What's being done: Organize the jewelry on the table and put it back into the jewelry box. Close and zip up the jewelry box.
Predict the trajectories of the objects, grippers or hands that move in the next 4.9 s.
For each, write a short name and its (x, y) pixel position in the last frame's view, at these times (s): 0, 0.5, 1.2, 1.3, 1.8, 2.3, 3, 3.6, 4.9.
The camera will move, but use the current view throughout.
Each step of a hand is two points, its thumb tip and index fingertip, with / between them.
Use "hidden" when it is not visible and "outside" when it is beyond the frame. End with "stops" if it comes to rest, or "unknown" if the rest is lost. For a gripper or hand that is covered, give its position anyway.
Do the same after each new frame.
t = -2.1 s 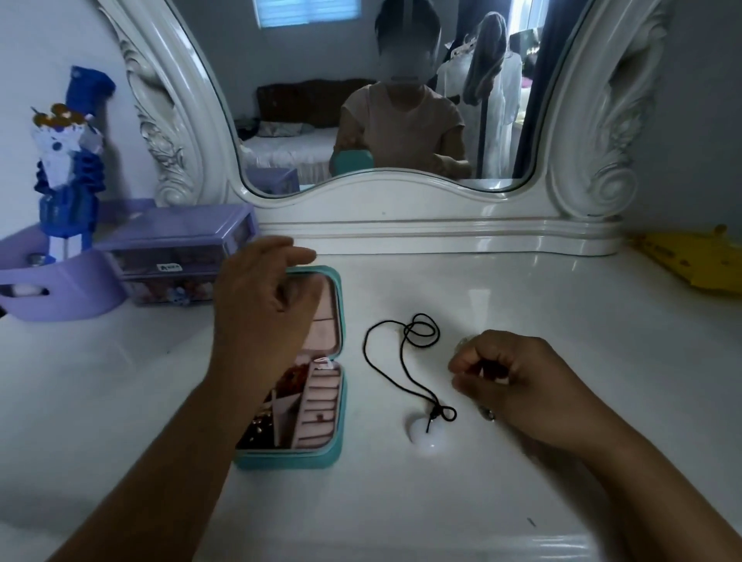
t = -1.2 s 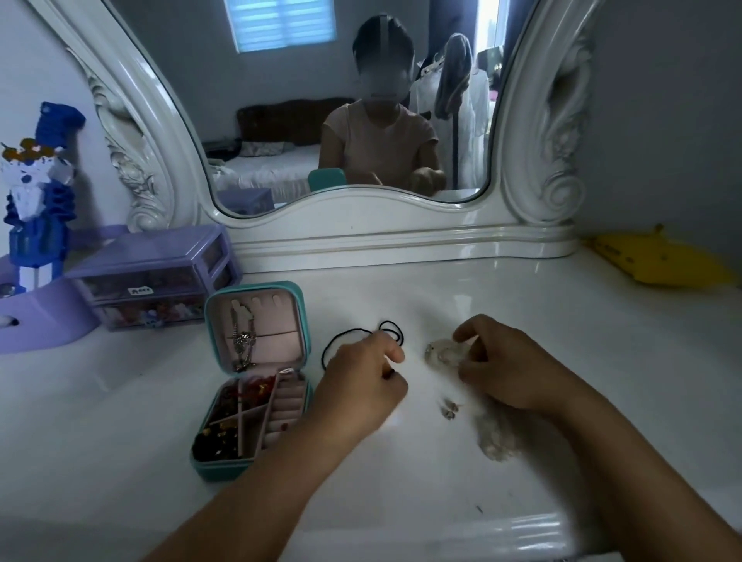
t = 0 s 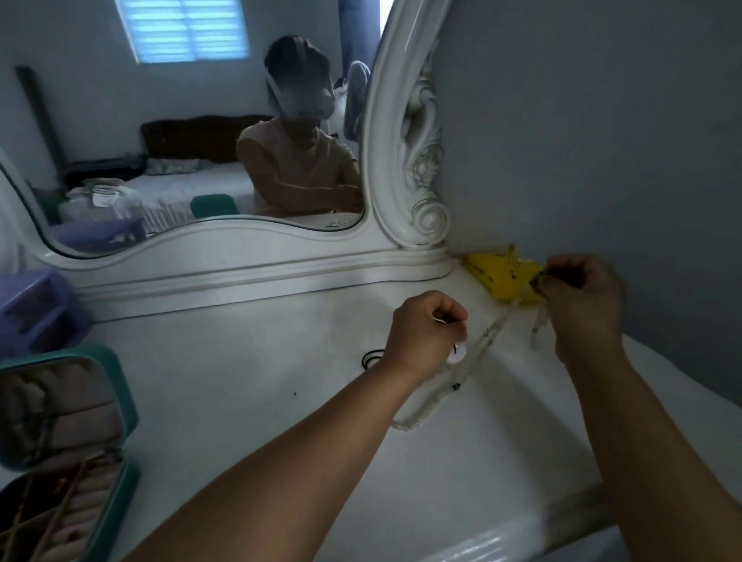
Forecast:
teal jewelry box: (60, 461) (60, 461) (60, 461) (60, 461) (60, 461) (60, 461) (60, 461) (60, 461) (41, 522)
white beaded necklace: (475, 357) (472, 382) (506, 361) stops
small silver earring: (294, 471) (294, 471) (294, 471) (294, 471) (301, 464) (375, 438) (467, 405) stops
left hand: (463, 329)/(467, 321) (458, 340)/(464, 330) (313, 385)/(326, 371) (284, 417)/(302, 405) (319, 481)/(300, 464) (426, 412)/(425, 417) (447, 387)/(455, 370) (104, 430)/(120, 419) outside
right hand: (540, 279)/(547, 261) (482, 335)/(475, 315) (342, 399)/(335, 379) (307, 432)/(297, 412) (313, 446)/(298, 462) (461, 403)/(442, 394) (499, 394)/(489, 365) (140, 453)/(139, 430) outside/(30, 506)

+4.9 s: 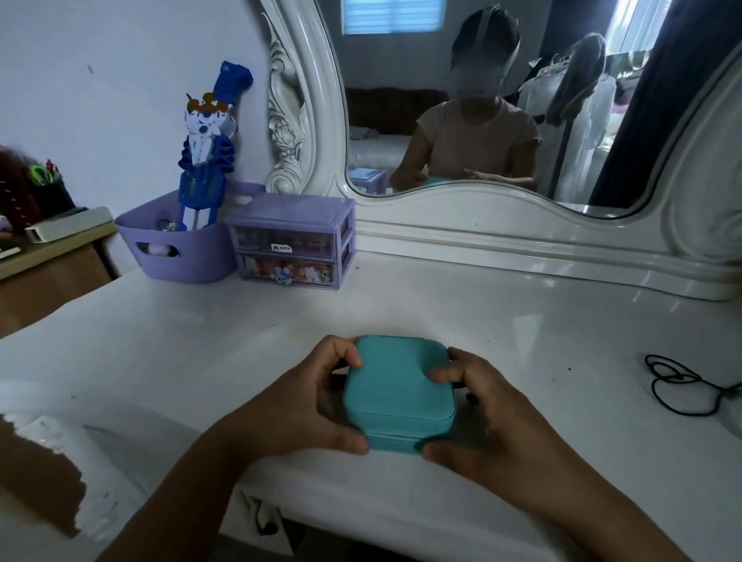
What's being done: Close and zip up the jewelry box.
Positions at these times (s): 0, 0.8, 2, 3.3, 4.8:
teal jewelry box: (399, 392) (502, 385) (501, 368) (500, 352) (487, 383)
left hand: (366, 448)/(363, 372) (476, 429)/(482, 338) (483, 437)/(481, 316) (483, 373)/(455, 366) (422, 335)/(417, 342)
right hand: (419, 450)/(426, 378) (550, 365)/(505, 342) (482, 416)/(487, 430) (482, 386)/(514, 284) (506, 436)/(483, 314)

